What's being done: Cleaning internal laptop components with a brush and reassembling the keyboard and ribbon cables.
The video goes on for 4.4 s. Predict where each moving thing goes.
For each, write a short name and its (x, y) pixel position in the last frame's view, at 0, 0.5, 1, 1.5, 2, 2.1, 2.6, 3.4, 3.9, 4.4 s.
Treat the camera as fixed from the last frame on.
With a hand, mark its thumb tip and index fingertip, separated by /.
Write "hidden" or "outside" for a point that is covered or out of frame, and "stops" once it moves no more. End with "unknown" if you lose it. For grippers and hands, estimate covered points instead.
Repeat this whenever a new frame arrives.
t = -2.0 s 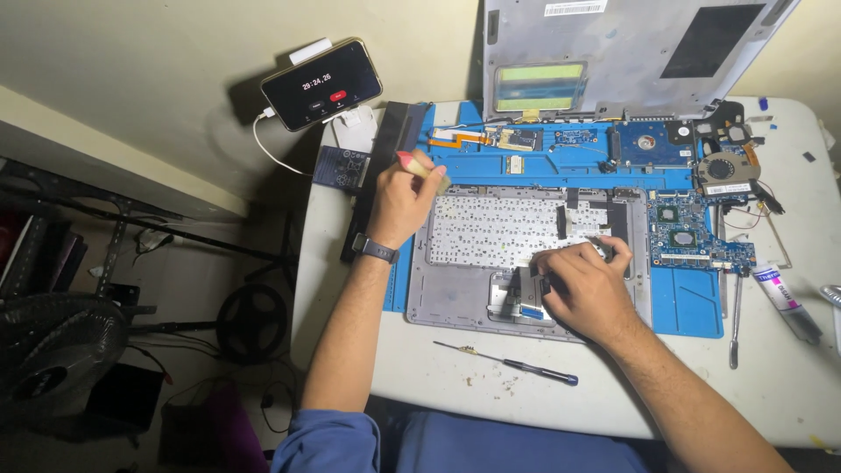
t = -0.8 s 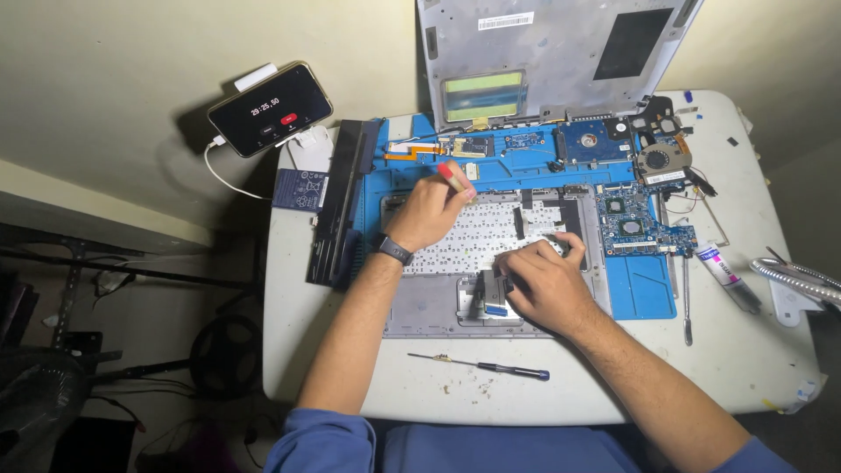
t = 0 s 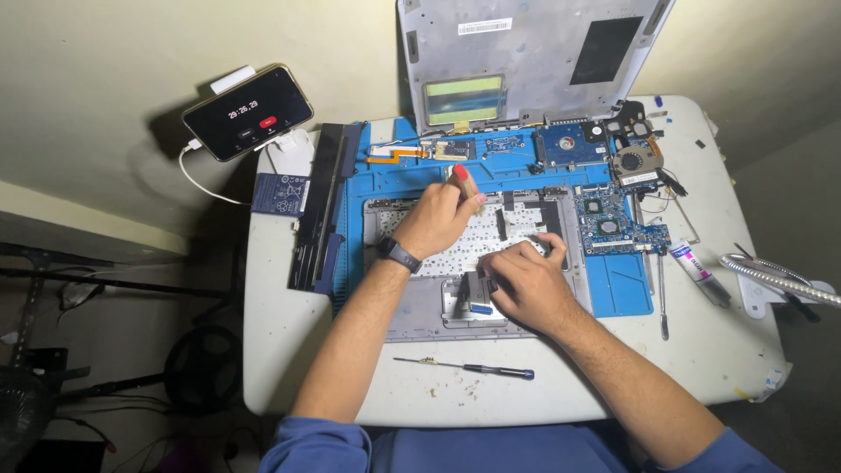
small wooden brush with red tip: (468, 185) (479, 216) (516, 202) (533, 195) (536, 176) (539, 179) (520, 168) (529, 204) (549, 226) (553, 232)
wide keyboard ribbon cable with blue tip: (478, 289) (487, 283) (493, 262) (500, 239) stops
narrow ribbon cable with black tape: (502, 225) (513, 233) (548, 219) hidden hidden hidden hidden hidden (572, 202) (551, 196)
left hand: (486, 197)/(474, 207) (496, 226)/(491, 225) (533, 212)/(528, 206) (549, 216)/(544, 217) (551, 188)/(538, 188) (553, 193)/(539, 194) (527, 192)/(523, 187) (556, 215)/(551, 209) (567, 239)/(554, 238) (572, 249)/(550, 256)
right hand: (490, 279)/(490, 276) (493, 292)/(493, 275) (507, 318)/(503, 270) (525, 302)/(551, 235) (528, 289)/(562, 231) (528, 290)/(562, 231) (527, 287)/(561, 229) (572, 241)/(567, 219) (590, 206)/(573, 181) (567, 192)/(541, 169)

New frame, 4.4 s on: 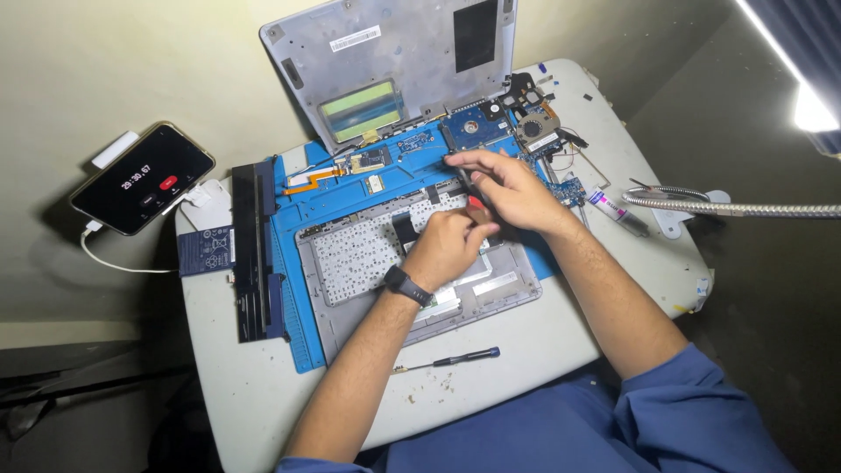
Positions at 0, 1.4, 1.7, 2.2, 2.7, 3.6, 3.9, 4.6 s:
small wooden brush with red tip: (478, 212) (494, 179) (488, 189) (498, 206) (523, 258) (533, 257) (519, 263) (515, 290)
narrow ribbon cable with black tape: (465, 179) hidden hidden hidden (442, 223) stops
left hand: (499, 223)/(483, 235) (507, 191)/(498, 197) (505, 203)/(501, 206) (509, 209)/(501, 209) (533, 266)/(525, 267) (543, 272)/(529, 283) (524, 277)/(506, 287) (520, 296)/(514, 296)
right hand: (478, 172)/(448, 156) (528, 175)/(537, 171) (543, 169)/(546, 166) (538, 168)/(544, 165) (533, 168)/(543, 167) (521, 175)/(531, 172) (519, 175)/(529, 174) (478, 228)/(482, 213)

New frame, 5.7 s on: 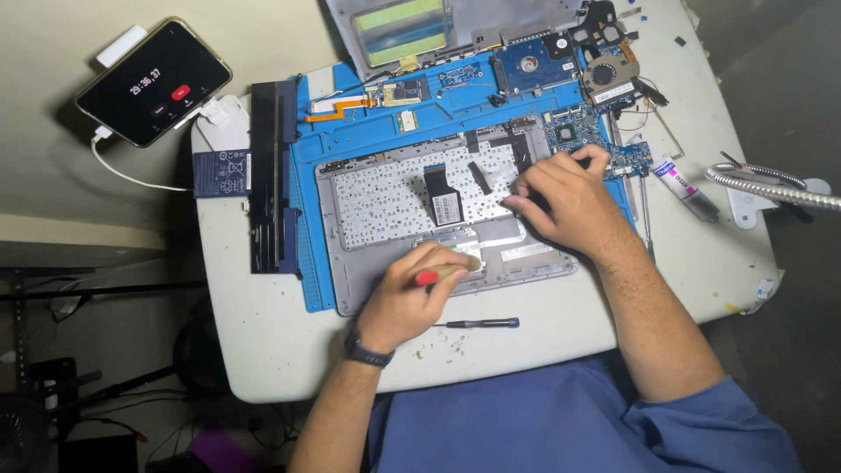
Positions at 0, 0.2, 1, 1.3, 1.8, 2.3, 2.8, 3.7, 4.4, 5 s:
small wooden brush with red tip: (447, 271) (456, 270) (439, 242) (418, 252) (439, 254) (388, 268) (318, 288) (298, 281) (429, 201) (456, 226)
wide keyboard ribbon cable with blue tip: (443, 197) (443, 197) (443, 197) (443, 197) (443, 197) (443, 197) (443, 197) (446, 259) (448, 259) (450, 265)
left hand: (465, 269)/(471, 268) (473, 264)/(479, 266) (453, 241)/(452, 242) (437, 251)/(440, 248) (448, 255)/(449, 252) (401, 275)/(404, 272) (337, 285)/(343, 284) (320, 276)/(322, 279) (442, 210)/(432, 211) (461, 218)/(453, 224)
right hand: (507, 199)/(523, 197) (511, 190)/(529, 192) (515, 185)/(526, 191) (515, 183)/(529, 190) (516, 182)/(530, 189) (519, 181)/(532, 188) (495, 218)/(503, 193) (460, 262)/(450, 245) (465, 264)/(467, 265) (461, 271)/(471, 269)

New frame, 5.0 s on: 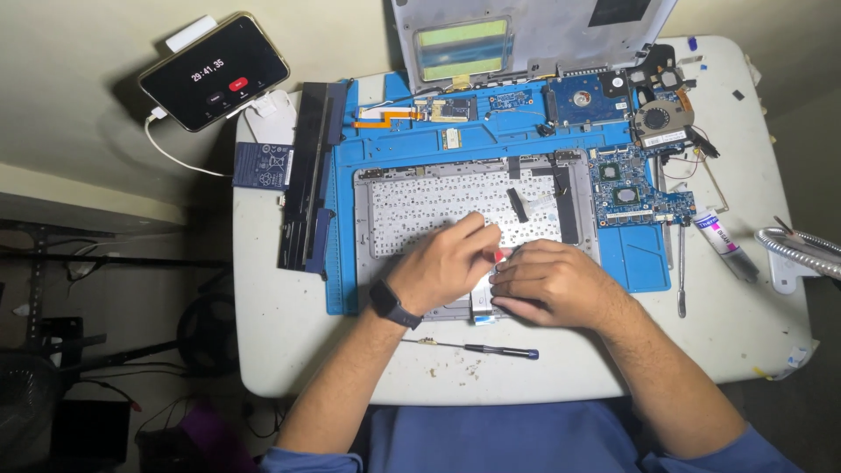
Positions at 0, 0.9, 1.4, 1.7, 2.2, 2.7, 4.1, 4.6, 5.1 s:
small wooden brush with red tip: (493, 255) (485, 285) (414, 233) (372, 229) (370, 214) (411, 224) (377, 143) (340, 155) (343, 160)
left hand: (499, 249)/(490, 252) (495, 287)/(479, 296) (435, 234)/(428, 243) (396, 222)/(389, 233) (392, 212)/(379, 220) (437, 229)/(424, 234) (395, 153)/(379, 160) (358, 162)/(351, 162) (356, 170)/(347, 174)
right hand: (490, 300)/(500, 298) (525, 267)/(524, 246) (488, 275)/(483, 261) stops

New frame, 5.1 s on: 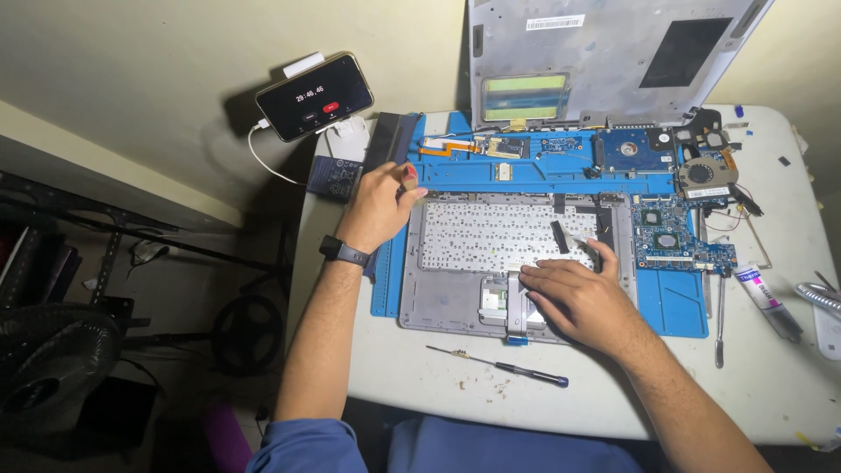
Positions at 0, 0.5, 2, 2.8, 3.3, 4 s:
small wooden brush with red tip: (410, 177) (410, 190) (409, 245) (397, 293) (396, 272) (411, 207)
left hand: (420, 187)/(411, 190) (425, 201)/(414, 204) (424, 246)/(414, 262) (416, 306)/(408, 309) (408, 282)/(403, 290) (426, 214)/(416, 224)

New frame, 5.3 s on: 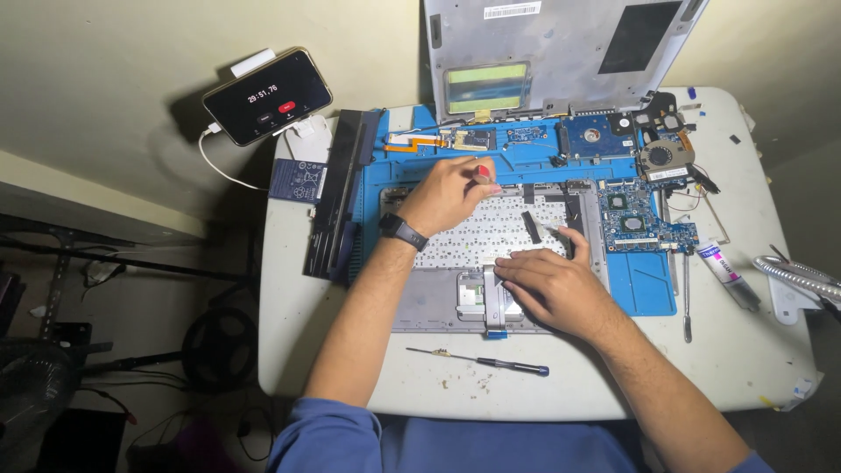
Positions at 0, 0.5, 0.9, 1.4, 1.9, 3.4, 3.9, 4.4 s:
small wooden brush with red tip: (482, 175) (495, 183) (425, 244) (430, 268) (439, 261) (577, 236) (607, 253) (604, 290)
wide keyboard ribbon cable with blue tip: (494, 301) (497, 294) (497, 289) (488, 292) (481, 294) (586, 251) stops
left hand: (498, 186)/(490, 189) (509, 190)/(504, 189) (442, 257)/(437, 265) (450, 269)/(445, 278) (461, 273)/(446, 285) (609, 248)/(584, 256) (609, 252)/(604, 252) (618, 303)/(599, 308)
right hand: (505, 284)/(501, 281) (506, 282)/(501, 280) (505, 284)/(501, 279) (504, 284)/(500, 278) (507, 286)/(497, 275) (680, 217)/(673, 204) (699, 220)/(693, 205) (697, 219)/(689, 207)

